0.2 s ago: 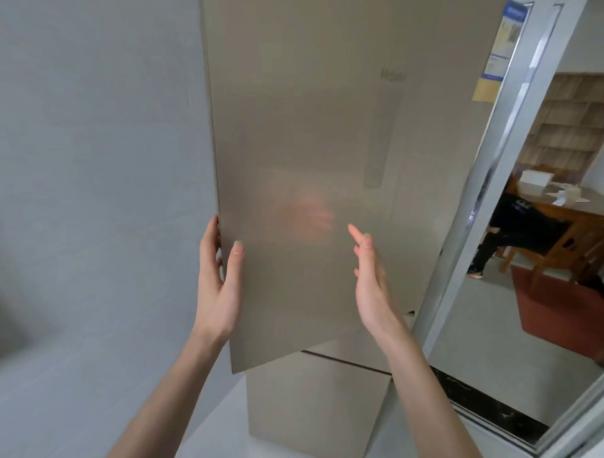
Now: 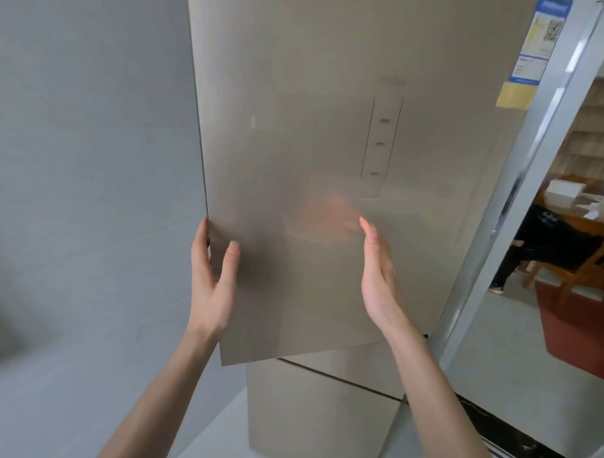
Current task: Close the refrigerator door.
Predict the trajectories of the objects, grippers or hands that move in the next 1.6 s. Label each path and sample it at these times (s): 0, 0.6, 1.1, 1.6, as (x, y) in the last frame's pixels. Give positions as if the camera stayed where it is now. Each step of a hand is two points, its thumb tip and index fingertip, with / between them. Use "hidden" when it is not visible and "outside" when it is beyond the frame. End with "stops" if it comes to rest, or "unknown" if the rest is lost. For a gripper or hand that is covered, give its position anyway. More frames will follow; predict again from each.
glossy champagne refrigerator door: (347, 170) (360, 160) stops
left hand: (231, 244)/(207, 220) (258, 219)/(236, 197) (278, 212)/(264, 190) (285, 214)/(273, 188)
right hand: (373, 228)/(362, 216) (352, 224)/(367, 202) (350, 211)/(369, 194) (345, 214)/(374, 193)

